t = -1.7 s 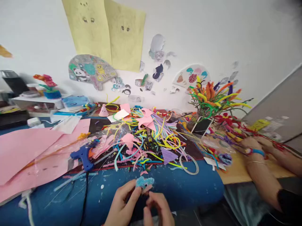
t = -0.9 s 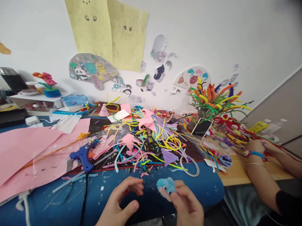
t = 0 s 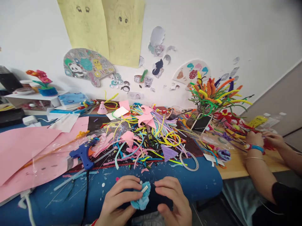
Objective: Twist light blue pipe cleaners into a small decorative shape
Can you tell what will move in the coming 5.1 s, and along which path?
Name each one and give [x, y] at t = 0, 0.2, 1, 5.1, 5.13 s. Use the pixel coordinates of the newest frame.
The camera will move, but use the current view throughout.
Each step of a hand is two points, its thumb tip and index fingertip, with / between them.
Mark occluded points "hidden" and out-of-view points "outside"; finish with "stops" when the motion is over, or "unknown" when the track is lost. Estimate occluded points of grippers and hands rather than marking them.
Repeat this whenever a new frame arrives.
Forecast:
light blue pipe cleaner ornament: [141, 197] [141, 205] [136, 187] [105, 115] [105, 115]
left hand: [139, 201]/[144, 198] [142, 204]/[145, 200] [131, 192]/[131, 183] unknown
right hand: [161, 210]/[156, 196] [146, 209]/[144, 196] [136, 192]/[134, 181] [189, 153]/[186, 147] [189, 152]/[187, 147]

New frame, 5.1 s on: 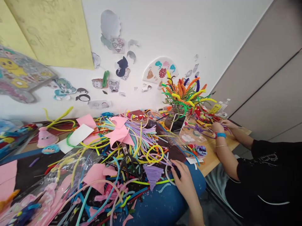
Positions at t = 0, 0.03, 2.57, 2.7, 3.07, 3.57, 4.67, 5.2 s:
red pipe cleaner rose: hidden hidden [194, 142] [202, 142] [157, 195] outside [33, 153] [33, 156]
right hand: [174, 169]/[170, 161] [174, 168]/[171, 162] [195, 143]/[194, 142] [203, 142]/[201, 139] [160, 196]/[156, 190] outside outside outside

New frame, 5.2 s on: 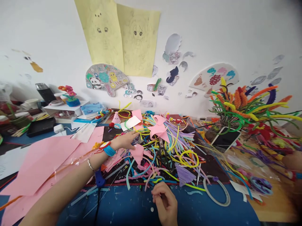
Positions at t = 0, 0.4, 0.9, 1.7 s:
left hand: [134, 148]/[141, 134] [130, 136]/[139, 128] [152, 170]/[141, 169] unknown
right hand: [157, 192]/[154, 197] [162, 193]/[158, 198] [185, 192]/[182, 193] [192, 179]/[188, 175]

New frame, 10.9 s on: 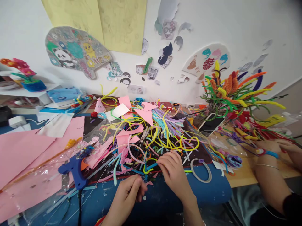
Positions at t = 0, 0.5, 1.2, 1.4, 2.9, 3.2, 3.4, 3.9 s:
short blue pipe cleaner: hidden [152, 195] [166, 203] [166, 213] [168, 225] outside outside outside
left hand: [144, 179]/[146, 196] [152, 197]/[154, 203] [150, 205]/[144, 203] outside/[139, 211] [147, 194]/[144, 203] [146, 192]/[140, 204] [146, 191]/[141, 205] [147, 192]/[143, 204]
right hand: [161, 164]/[156, 165] [162, 184]/[152, 185] [150, 201]/[146, 199] [147, 211]/[142, 208] [153, 204]/[152, 208] [155, 205]/[149, 209] [154, 203]/[151, 212] [154, 204]/[154, 217]

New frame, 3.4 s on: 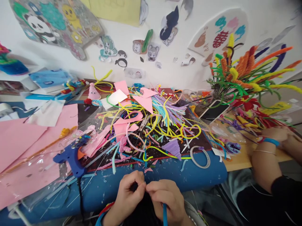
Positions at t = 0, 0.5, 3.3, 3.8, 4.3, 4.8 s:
short blue pipe cleaner: [165, 214] [163, 215] [245, 170] [173, 177] [152, 179] [149, 191]
right hand: [154, 192]/[151, 201] [153, 192]/[154, 205] [230, 169]/[219, 178] [169, 181]/[156, 175] [154, 184]/[145, 179] [151, 188]/[148, 187]

